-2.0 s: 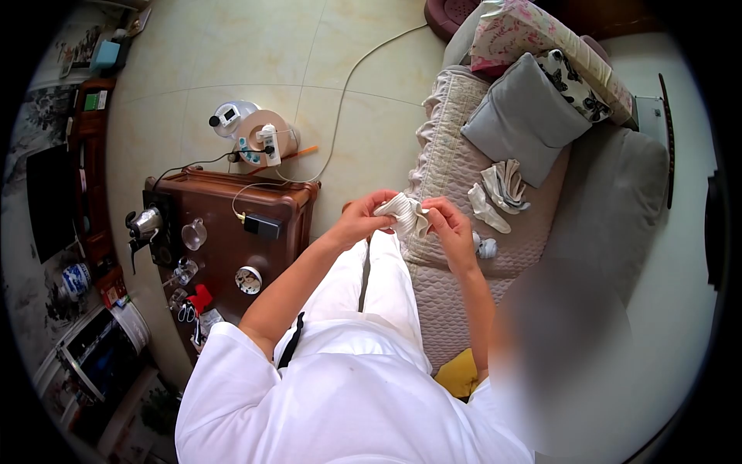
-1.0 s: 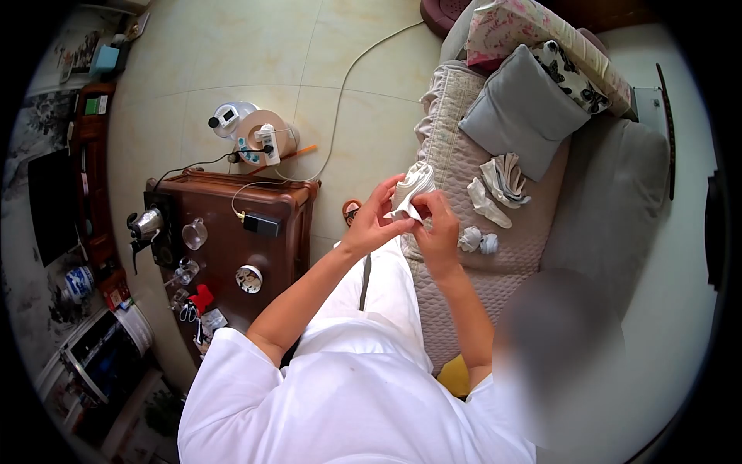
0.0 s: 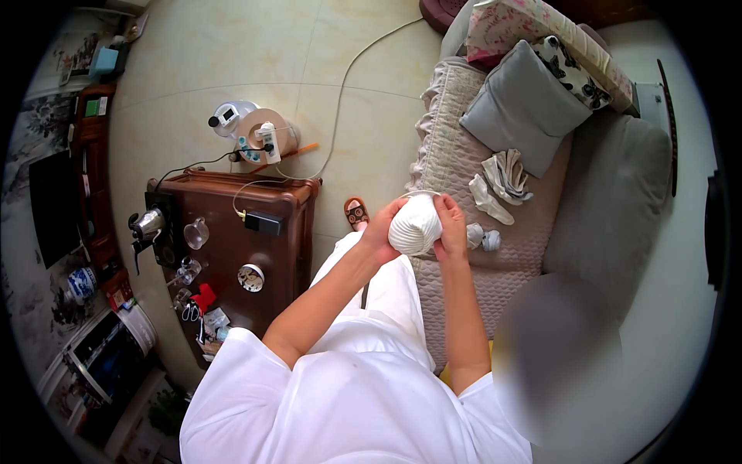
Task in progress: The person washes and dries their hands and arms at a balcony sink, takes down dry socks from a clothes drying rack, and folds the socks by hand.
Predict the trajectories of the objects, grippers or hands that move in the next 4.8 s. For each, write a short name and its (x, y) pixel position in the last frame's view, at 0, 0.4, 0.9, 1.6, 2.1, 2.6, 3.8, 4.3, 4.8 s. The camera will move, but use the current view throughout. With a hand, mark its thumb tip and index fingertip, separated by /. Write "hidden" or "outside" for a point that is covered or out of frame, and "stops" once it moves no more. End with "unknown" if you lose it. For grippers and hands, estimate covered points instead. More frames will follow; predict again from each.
white ribbed sock pair: (415, 224) (421, 222) (467, 219) stops
plain off-white sock pair: (489, 201) (489, 201) (489, 201) (491, 192) (493, 182) (449, 183) (400, 173) (388, 180) (383, 201)
left hand: (407, 199)/(424, 200) (407, 209)/(415, 211) (406, 209)/(406, 208) (424, 201)/(425, 202) (426, 202)/(426, 199) (430, 198)/(433, 192) (386, 205)/(392, 173) (387, 175)/(381, 149) (383, 195)/(395, 188)
right hand: (434, 197)/(430, 200) (431, 224)/(427, 207) (465, 220)/(475, 213) (483, 201)/(490, 195) (494, 196)/(499, 191) (459, 197)/(459, 186) (418, 190)/(421, 182) (408, 192)/(418, 170) (389, 224)/(393, 203)

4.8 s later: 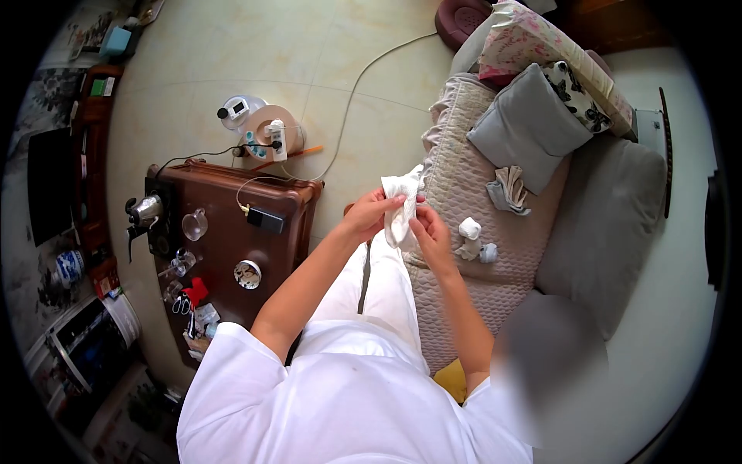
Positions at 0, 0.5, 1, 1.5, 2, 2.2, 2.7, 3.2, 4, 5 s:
plain off-white sock pair: (401, 203) (410, 196) (412, 198) (403, 206) (403, 216) (403, 219) (405, 221) (400, 219) (411, 211) (408, 215)
left hand: (404, 196)/(414, 191) (405, 207)/(412, 187) (403, 211)/(409, 185) (398, 215)/(403, 193) (396, 226)/(401, 194) (399, 229)/(406, 201) (403, 224)/(400, 197) (404, 220)/(392, 198) (431, 232)/(405, 211) (390, 201)/(402, 197)
right hand: (407, 225)/(411, 205) (412, 229)/(416, 214) (410, 219)/(421, 208) (414, 234)/(409, 225) (410, 234)/(420, 228) (422, 218)/(433, 211) (424, 229)/(428, 217) (419, 231)/(424, 224) (423, 217)/(426, 215) (434, 213)/(431, 214)

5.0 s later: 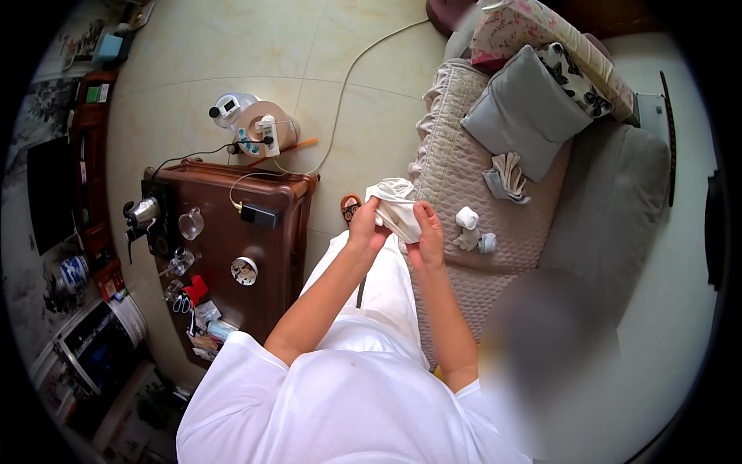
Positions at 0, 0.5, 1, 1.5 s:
plain off-white sock pair: (394, 208) (399, 224) (407, 222) (417, 212)
left hand: (375, 193)/(388, 189) (388, 196)/(406, 199) (396, 211)/(406, 210) (407, 196)/(412, 196)
right hand: (419, 205)/(416, 206) (409, 204)/(403, 208) (430, 204)/(425, 209) (451, 213)/(447, 202)

